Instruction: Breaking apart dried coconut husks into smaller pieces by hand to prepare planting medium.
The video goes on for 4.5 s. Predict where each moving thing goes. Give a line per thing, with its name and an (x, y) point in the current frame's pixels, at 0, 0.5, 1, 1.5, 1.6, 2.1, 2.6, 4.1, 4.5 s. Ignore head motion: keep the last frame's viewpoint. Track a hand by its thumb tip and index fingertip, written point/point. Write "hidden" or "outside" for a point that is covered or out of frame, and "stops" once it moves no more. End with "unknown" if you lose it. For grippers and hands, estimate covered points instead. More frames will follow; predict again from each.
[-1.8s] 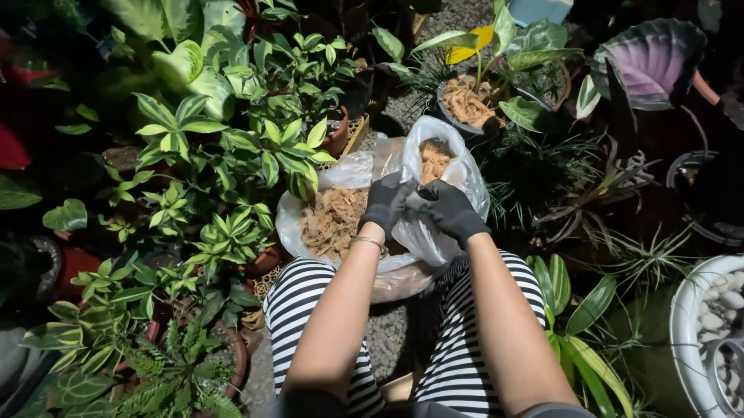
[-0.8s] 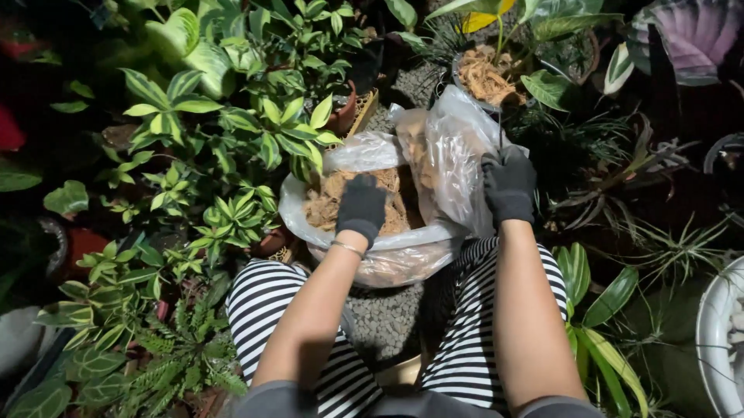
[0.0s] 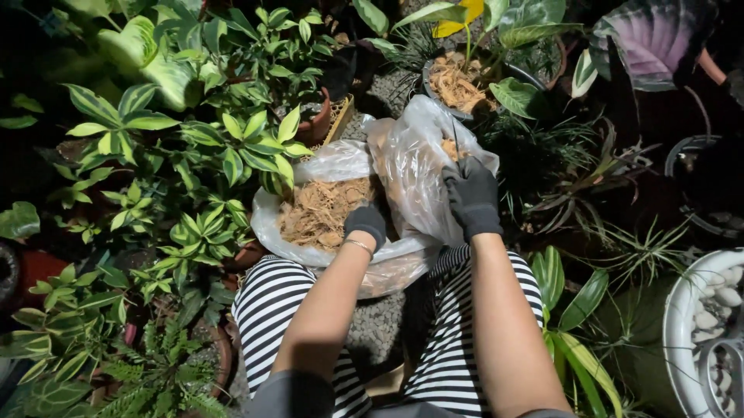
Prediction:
small clear plastic bag of husk chips: (430, 168) (429, 170) (428, 169) (427, 170) (421, 170) (389, 186) (378, 191) stops
knife with orange handle: (459, 156) (458, 154) (449, 161) (405, 174) (395, 176) (346, 190) (375, 173) hidden hidden
chunk of dried coconut husk: hidden hidden hidden hidden hidden (308, 194) (315, 195) (306, 204) (319, 204)
left hand: (374, 222)/(371, 225) (380, 200)/(363, 184) (362, 219)/(358, 190) (371, 216)/(342, 191) (366, 211)/(340, 191) (320, 215)/(306, 194) (327, 206)/(322, 191) (301, 236)/(314, 196) (312, 225)/(321, 187)
right hand: (446, 169)/(456, 180) (447, 170)/(456, 181) (437, 171)/(446, 180) (403, 182)/(411, 186) (393, 186)/(401, 191) (346, 223)/(351, 223) (346, 186)/(354, 189) (326, 222)/(330, 202) (330, 200)/(337, 185)

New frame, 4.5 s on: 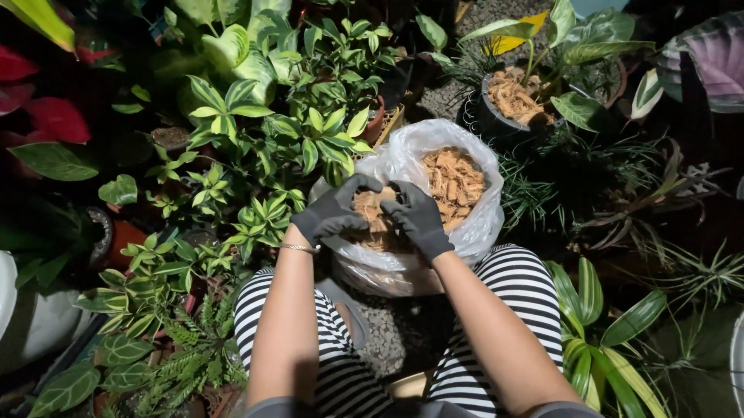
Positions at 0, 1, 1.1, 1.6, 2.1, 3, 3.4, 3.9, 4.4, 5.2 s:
small clear plastic bag of husk chips: (444, 186) (444, 186) (444, 186) (444, 186) (431, 201) stops
knife with orange handle: hidden hidden hidden (470, 231) (492, 178) (488, 177) (476, 175) (472, 194) hidden hidden
chunk of dried coconut husk: (374, 201) (388, 195) (390, 194) (457, 162) (473, 176) (465, 176) (444, 172) (443, 176) (442, 179) (452, 180)
left hand: (365, 220)/(378, 186) (360, 186)/(350, 186) (358, 184)/(346, 188) (392, 174)/(394, 150) (409, 201)/(410, 186) (411, 194)/(429, 190) (415, 163)/(421, 159) (424, 148)/(434, 147) (444, 156)/(447, 154) (457, 180)/(463, 152)
right hand: (385, 198)/(393, 185) (392, 194)/(401, 186) (397, 191)/(406, 178) (460, 171)/(470, 154) (478, 181)/(483, 181) (476, 178)/(477, 158) (454, 180)/(458, 160) (483, 168)/(456, 199) (465, 195)/(458, 172) (461, 200)/(467, 176)

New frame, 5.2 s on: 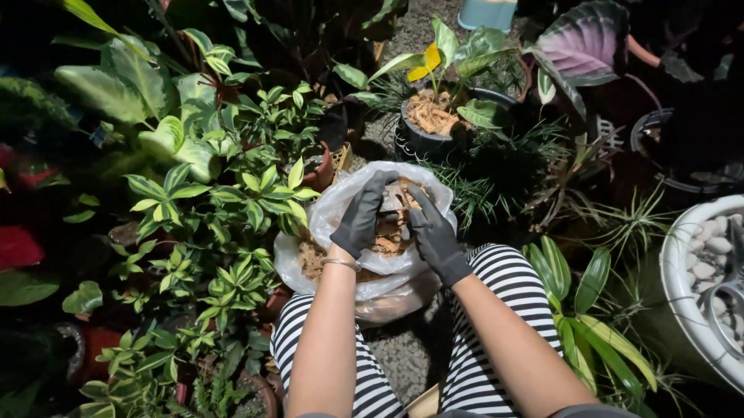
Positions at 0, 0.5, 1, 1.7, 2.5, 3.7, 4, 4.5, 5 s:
left hand: (398, 198)/(397, 171) (394, 215)/(401, 168) (388, 187)/(398, 178) (372, 176)/(384, 174) (384, 179)/(389, 186) (370, 179)/(375, 178) (370, 183)/(380, 179) (380, 188)/(387, 193) (367, 188)/(380, 182)
right hand: (408, 215)/(406, 192) (410, 216)/(406, 190) (401, 216)/(399, 190) (403, 210)/(400, 190) (399, 209)/(395, 199) (388, 220)/(395, 188) (391, 220)/(392, 191) (392, 216)/(398, 186) (386, 222)/(390, 186)

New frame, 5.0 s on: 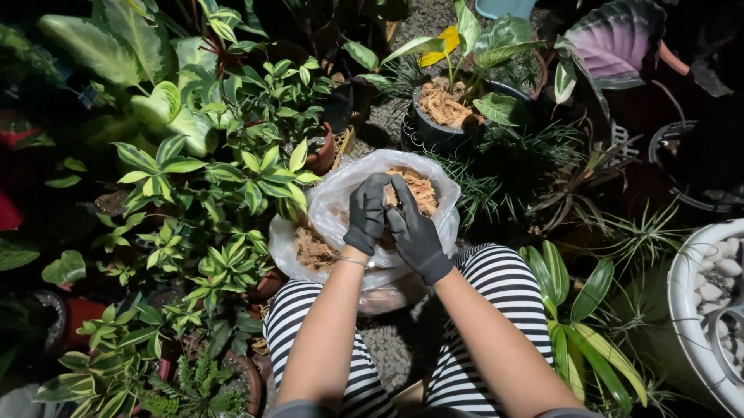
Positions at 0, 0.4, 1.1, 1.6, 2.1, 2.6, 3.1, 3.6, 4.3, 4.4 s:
chunk of dried coconut husk: (389, 195) (390, 197) (390, 191) (387, 192) (389, 193) (387, 193) (382, 195) (391, 195) (377, 191) (372, 193)
left hand: (371, 173)/(385, 168) (382, 190)/(396, 186) (374, 183)/(392, 174) (393, 190)/(395, 165) (376, 180)/(390, 171) (366, 177)/(382, 176) (358, 173)/(384, 182) (375, 173)/(390, 186) (366, 168)/(377, 185) (350, 169)/(375, 186)
right hand: (388, 210)/(396, 173) (390, 210)/(399, 171) (396, 208)/(403, 174) (392, 212)/(395, 206) (394, 208)/(394, 204) (391, 208)/(391, 206) (388, 213)/(391, 203) (395, 206)/(399, 213) (412, 201)/(417, 195) (409, 203)/(412, 194)

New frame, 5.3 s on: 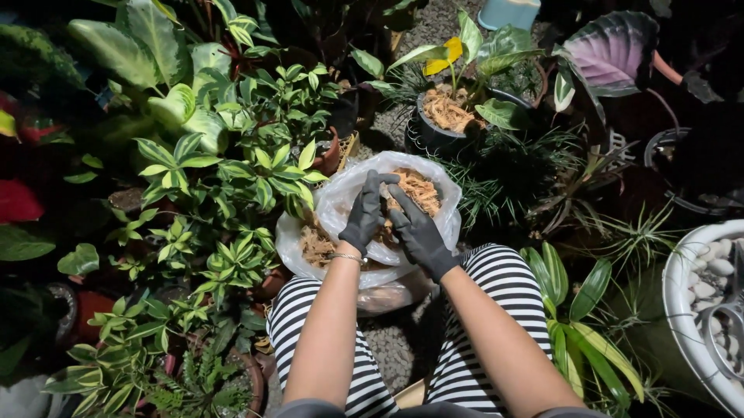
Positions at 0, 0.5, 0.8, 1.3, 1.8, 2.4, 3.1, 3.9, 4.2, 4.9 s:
chunk of dried coconut husk: (387, 193) (392, 195) (395, 195) (396, 194) (395, 192) (394, 192) (390, 191) (393, 187) (402, 188) (404, 195)
left hand: (370, 168)/(395, 176) (383, 176)/(384, 169) (377, 173)/(387, 175) (383, 178)/(383, 169) (376, 171)/(396, 168) (378, 168)/(402, 171) (373, 164)/(405, 173) (372, 161)/(397, 177) (394, 164)/(407, 172) (403, 177)/(416, 190)
right hand: (395, 208)/(395, 186) (398, 207)/(399, 180) (402, 208)/(402, 183) (401, 213)/(400, 189) (402, 208)/(404, 185) (404, 207)/(404, 185) (395, 204)/(393, 214) (399, 221)/(402, 207) (395, 212)/(398, 212) (406, 209)/(408, 206)

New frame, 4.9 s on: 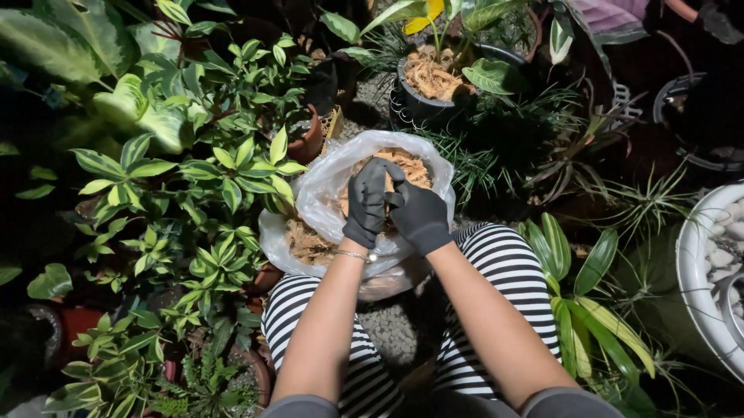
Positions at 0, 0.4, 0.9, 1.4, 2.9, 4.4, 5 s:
chunk of dried coconut husk: (388, 183) (387, 186) (386, 187) (383, 192) (376, 183) (374, 177) (376, 169)
left hand: (381, 167)/(398, 178) (389, 167)/(403, 183) (376, 158)/(398, 178) (380, 158)/(376, 160) (369, 155)/(366, 157) (347, 152)/(377, 156) (392, 171)/(383, 157)
right hand: (393, 197)/(397, 192) (391, 200)/(396, 198) (390, 202)/(392, 192) (392, 202)/(388, 205) (410, 160)/(415, 170) (378, 204)/(382, 178) (384, 203)/(386, 198)

